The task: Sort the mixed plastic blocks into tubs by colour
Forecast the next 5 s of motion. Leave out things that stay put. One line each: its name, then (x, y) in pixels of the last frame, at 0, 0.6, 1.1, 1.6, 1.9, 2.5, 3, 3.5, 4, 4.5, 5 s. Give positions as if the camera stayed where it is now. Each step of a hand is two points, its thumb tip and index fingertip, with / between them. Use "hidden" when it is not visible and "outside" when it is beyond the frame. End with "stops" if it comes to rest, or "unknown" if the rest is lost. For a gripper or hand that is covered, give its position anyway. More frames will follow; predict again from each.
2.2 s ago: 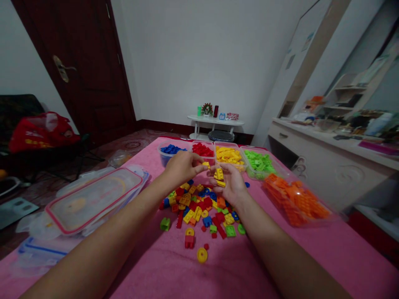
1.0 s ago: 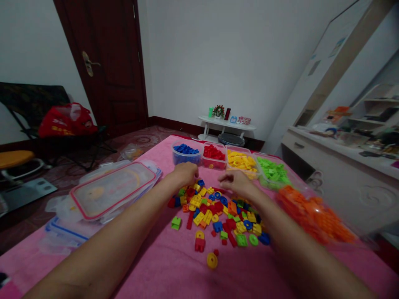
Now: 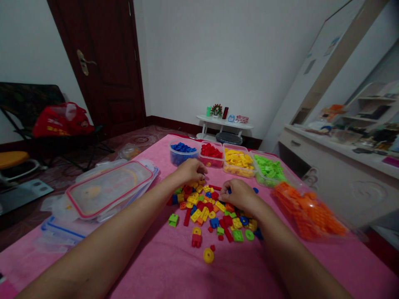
handful of blue blocks: hidden hidden (201, 169) (217, 185) (198, 151) hidden hidden hidden hidden hidden hidden
handful of blue blocks: hidden hidden hidden hidden hidden hidden hidden hidden hidden (191, 186) (195, 195)
left hand: (203, 178)/(207, 175) (191, 179)/(187, 176) (208, 161)/(209, 169) (226, 174)/(228, 181) (203, 142)/(208, 144) (196, 183)/(194, 182) (194, 191)/(196, 187) (181, 184)/(186, 185) (176, 204)/(175, 199) (193, 180)/(193, 189) (195, 173)/(205, 191)
right hand: (221, 197)/(224, 197) (212, 192)/(207, 191) (220, 174)/(221, 175) (218, 176)/(216, 172) (229, 164)/(227, 166) (214, 194)/(208, 195) (220, 204)/(214, 203) (212, 206)/(201, 203) (199, 201)/(196, 200) (203, 198)/(196, 200) (203, 184)/(199, 182)

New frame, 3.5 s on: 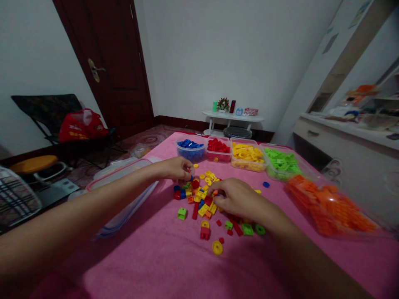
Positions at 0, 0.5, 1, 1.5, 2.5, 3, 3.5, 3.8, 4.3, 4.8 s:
handful of blue blocks: hidden hidden (197, 180) (202, 189) hidden hidden hidden hidden hidden hidden
handful of blue blocks: hidden hidden hidden hidden hidden hidden (216, 160) (208, 167) (215, 173) (216, 173)
left hand: (188, 179)/(193, 180) (183, 198)/(183, 194) (199, 175)/(199, 183) (201, 168)/(212, 185) (188, 169)/(189, 170) (176, 191)/(179, 188) (217, 159)/(220, 156) (216, 162)/(217, 163) (218, 156)/(227, 169) (224, 181)/(231, 180)
right hand: (219, 200)/(208, 197) (207, 196)/(204, 195) (210, 192)/(204, 195) (209, 179)/(205, 176) (200, 209)/(195, 207) (199, 202)/(195, 203) (203, 208)/(196, 207) (203, 212)/(199, 209) (224, 173)/(224, 171) (268, 189)/(263, 185)

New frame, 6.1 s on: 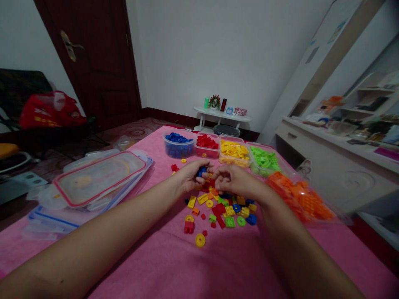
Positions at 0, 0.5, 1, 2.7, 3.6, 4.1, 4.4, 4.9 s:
handful of blue blocks: (202, 173) hidden hidden (193, 139) hidden hidden hidden hidden
left hand: (210, 163)/(211, 166) (217, 189)/(218, 186) (216, 188)/(215, 187) (197, 131)/(202, 137) (197, 182)/(200, 179) (196, 192)/(199, 184) (200, 188)/(200, 185) (207, 153)/(211, 160)
right hand: (220, 187)/(215, 184) (229, 191)/(223, 189) (230, 193)/(223, 191) (227, 158)/(227, 159) (217, 184)/(220, 182) (217, 181)/(217, 180) (219, 176)/(220, 176) (212, 159)/(210, 156)

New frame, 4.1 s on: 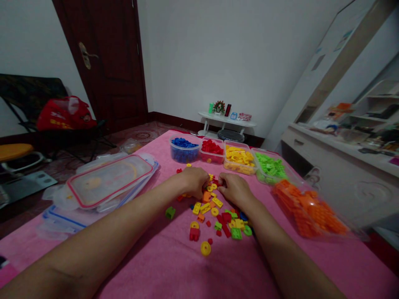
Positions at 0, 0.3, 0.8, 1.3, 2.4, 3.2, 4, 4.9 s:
handful of red blocks: hidden hidden (208, 172) hidden (213, 148) hidden hidden hidden
left hand: (201, 198)/(204, 190) (206, 194)/(205, 191) (212, 159)/(216, 166) (184, 181)/(187, 179) (216, 140)/(221, 142) (183, 173)/(184, 172) (188, 172)/(193, 170) (168, 191)/(169, 191)
right hand: (222, 187)/(222, 186) (224, 183)/(225, 183) (218, 165)/(216, 162) (220, 184)/(216, 179) (250, 158)/(243, 152) (224, 178)/(218, 175) (249, 209)/(235, 206) (246, 206)/(246, 199)

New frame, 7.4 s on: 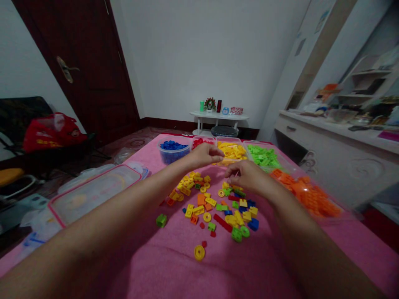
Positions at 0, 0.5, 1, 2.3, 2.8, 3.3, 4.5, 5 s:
handful of red blocks: hidden hidden hidden hidden hidden (190, 229) (209, 205) (197, 197)
long red block: (223, 223) (223, 223) hidden hidden hidden hidden (232, 188) hidden
left hand: (222, 160)/(223, 159) (216, 206)/(219, 204) (224, 226)/(226, 227) (159, 203)/(160, 199) (162, 197)/(162, 193) (189, 242)/(195, 240) (219, 221)/(220, 220) (201, 177)/(208, 183)
right hand: (231, 179)/(226, 180) (235, 202)/(236, 203) (240, 194)/(240, 195) (218, 212)/(213, 215) (203, 221)/(200, 221) (218, 238)/(215, 240) (228, 176)/(228, 173) (208, 176)/(211, 178)

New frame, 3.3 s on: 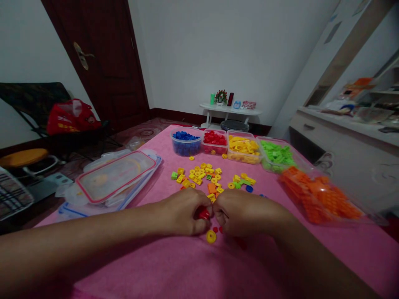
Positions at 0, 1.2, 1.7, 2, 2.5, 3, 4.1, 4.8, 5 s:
handful of red blocks: (204, 214) (223, 194) (211, 186) (202, 178) (211, 185) hidden hidden hidden hidden
handful of green blocks: hidden hidden hidden hidden hidden hidden (238, 185) (246, 180) (239, 187)
left hand: (204, 226)/(209, 225) (233, 210)/(234, 209) (216, 167)/(223, 173) (210, 168)/(211, 169) (217, 169)/(221, 175) unknown
right hand: (231, 225)/(228, 227) (246, 167)/(246, 165) (225, 167)/(227, 169) (230, 213)/(227, 208) (221, 171)/(222, 169) (250, 149)/(249, 154) (242, 187)/(235, 181) (249, 185)/(247, 183) (245, 192)/(242, 188)

